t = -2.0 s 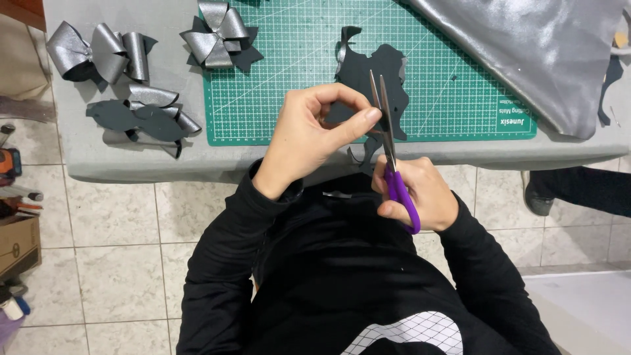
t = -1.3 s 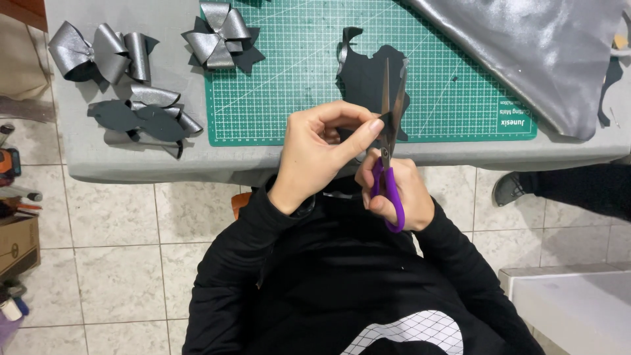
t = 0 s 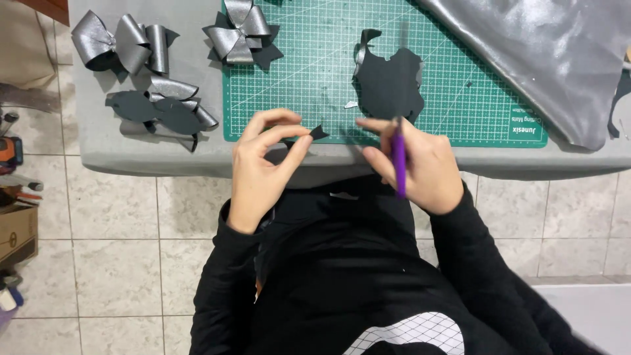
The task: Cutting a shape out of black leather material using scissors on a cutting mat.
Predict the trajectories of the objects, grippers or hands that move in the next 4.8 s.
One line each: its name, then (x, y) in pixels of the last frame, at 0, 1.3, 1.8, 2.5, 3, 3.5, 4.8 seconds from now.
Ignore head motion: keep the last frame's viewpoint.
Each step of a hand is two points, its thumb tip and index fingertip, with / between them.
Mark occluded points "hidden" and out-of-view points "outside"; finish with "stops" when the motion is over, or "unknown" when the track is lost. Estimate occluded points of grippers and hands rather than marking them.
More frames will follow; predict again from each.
purple-handled scissors: (399, 123) (403, 196) (394, 189) (391, 185) (392, 185) (433, 166) (486, 104)
small notched black leather piece: (301, 141) (334, 138) (357, 157) (360, 158) (352, 154) (153, 113) (159, 97)
left hand: (310, 142)/(309, 133) (327, 153)/(338, 132) (348, 170)/(363, 142) (352, 171)/(370, 143) (342, 166)/(362, 140) (155, 104)/(153, 93) outside
right hand: (365, 150)/(371, 127) (404, 245)/(420, 217) (403, 240)/(418, 207) (400, 240)/(413, 203) (396, 235)/(414, 205) (415, 220)/(431, 192) (440, 131)/(458, 137)

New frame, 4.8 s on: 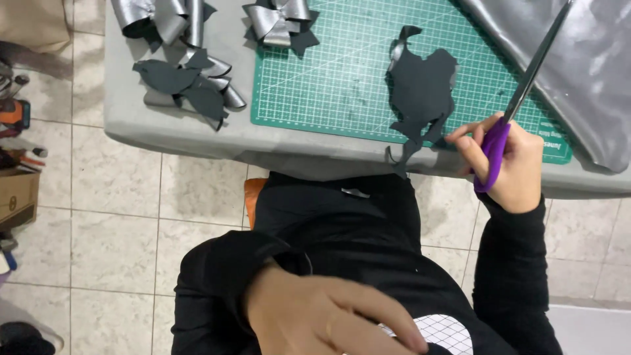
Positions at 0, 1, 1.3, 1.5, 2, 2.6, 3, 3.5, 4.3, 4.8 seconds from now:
purple-handled scissors: (509, 114) (505, 80) (541, 53) (519, 43) (508, 116) (431, 171) (426, 165) (429, 165) (434, 166) (440, 169)
large irregular black leather piece: (422, 89) (432, 92) (456, 90) (444, 81) (414, 96) (407, 80) (411, 84) (416, 92) (427, 95) (431, 102)
left hand: outside (456, 97)/(486, 24) (449, 114)/(466, 63) (438, 113)/(430, 80) (420, 108)/(370, 105) (419, 112)/(362, 121) (424, 117)/(364, 126) (431, 124)/(379, 133) (433, 135)/(441, 59) (426, 140)/(427, 98)
right hand: (460, 136)/(476, 144) (451, 115)/(487, 109) (480, 86)/(522, 65) (467, 71)/(505, 56) (449, 130)/(472, 129) (417, 220)/(401, 192) (412, 212)/(403, 187) (417, 215)/(404, 190) (421, 217)/(415, 193) (431, 225)/(421, 192)

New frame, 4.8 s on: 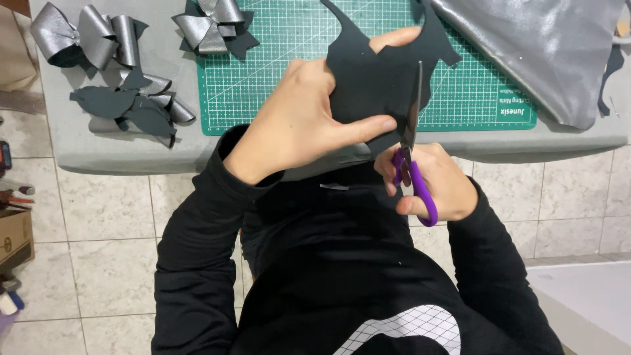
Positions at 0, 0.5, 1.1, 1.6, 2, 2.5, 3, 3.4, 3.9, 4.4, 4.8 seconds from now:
purple-handled scissors: (408, 153) (410, 153) (409, 151) (403, 149) (404, 147) (403, 143) (409, 145) (413, 144) (416, 144) (419, 141) (421, 142)
large irregular black leather piece: (380, 87) (381, 85) (382, 82) (386, 92) (384, 92) (378, 86) (384, 106) (387, 107) (383, 110) (381, 108) (381, 104)
left hand: (384, 127)/(378, 81) (386, 127)/(406, 44) (374, 104)/(398, 36) (391, 110)/(398, 32) (395, 109)/(399, 23) (390, 94)/(393, 25) (400, 107)/(385, 53) (402, 109)/(385, 40) (398, 112)/(385, 30) (393, 116)/(394, 38) (390, 118)/(401, 18)
right hand: (402, 215)/(396, 179) (401, 215)/(405, 185) (396, 212)/(403, 185) (388, 201)/(380, 176) (383, 195)/(382, 174) (378, 196)/(380, 171) (393, 197)/(376, 161) (397, 197)/(372, 175) (403, 201)/(372, 155) (408, 198)/(391, 179) (407, 202)/(406, 184)

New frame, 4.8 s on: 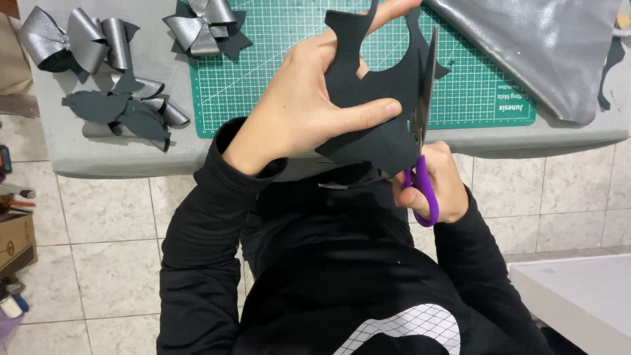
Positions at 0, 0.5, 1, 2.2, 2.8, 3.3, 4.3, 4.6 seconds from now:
purple-handled scissors: (420, 139) (422, 132) (421, 132) (414, 137) (415, 138) (414, 137) (396, 140) (393, 138)
large irregular black leather piece: (378, 101) (389, 89) (385, 84) (353, 71) (351, 72) (354, 73) (367, 84) (364, 85)
left hand: (388, 115)/(397, 12) (374, 95)/(357, 38) (381, 111)/(381, 45) (335, 99)/(352, 1) (336, 101)/(367, 3) (360, 103)/(381, 14) (367, 108)/(406, 9) (366, 106)/(403, 11)
right hand: (406, 200)/(406, 181) (399, 182)/(401, 170) (401, 188)/(399, 167) (420, 201)/(420, 166) (414, 202)/(436, 170) (411, 198)/(432, 170) (389, 195)/(384, 178) (382, 191)/(382, 179)

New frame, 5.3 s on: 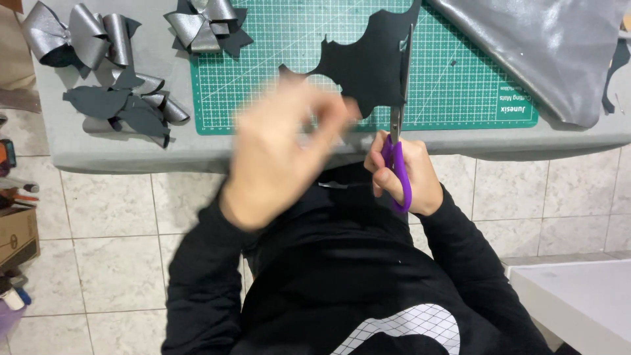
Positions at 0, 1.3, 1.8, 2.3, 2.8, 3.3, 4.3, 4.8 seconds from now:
purple-handled scissors: (396, 126) (390, 152) (401, 141) (401, 144) (404, 147) (405, 146) (412, 145) (412, 147)
large irregular black leather piece: (370, 67) (384, 55) (407, 67) (412, 70) (409, 72) (413, 78) (422, 89) (422, 93)
left hand: (356, 114)/(341, 101) (374, 99)/(356, 85) (384, 102)/outside (379, 104)/outside (377, 107)/(377, 7) (382, 114)/(401, 24) (386, 117)/(428, 27) (386, 120)/(423, 37)
right hand: (378, 174)/(382, 169) (374, 206)/(373, 183) (407, 210)/(388, 176) (417, 212)/(388, 181) (407, 210)/(399, 190) (406, 210)/(396, 181) (407, 206)/(412, 180) (401, 207)/(418, 182)

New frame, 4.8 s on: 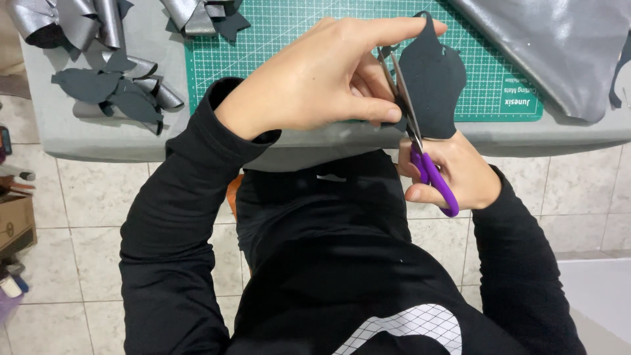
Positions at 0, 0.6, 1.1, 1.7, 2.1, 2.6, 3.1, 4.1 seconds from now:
purple-handled scissors: (415, 139) (403, 139) (386, 142) (383, 142) (383, 140) (389, 143) (394, 141) (400, 135)
large irregular black leather piece: (429, 82) (408, 83) (404, 83) (402, 83) (401, 83) (408, 84) stops
left hand: (390, 109)/(434, 22) (383, 98)/(379, 90) (381, 105)/(373, 103) (378, 108)/(376, 106) (379, 91)/(377, 85) (386, 103)/(380, 101) (389, 101)/(385, 101) (392, 99)/(389, 99)
right hand: (402, 201)/(420, 176) (379, 188)/(399, 168) (370, 186)/(371, 176) (366, 184)/(375, 175) (360, 182)/(374, 175) (376, 193)/(373, 174) (387, 190)/(373, 173) (394, 189)/(380, 168)

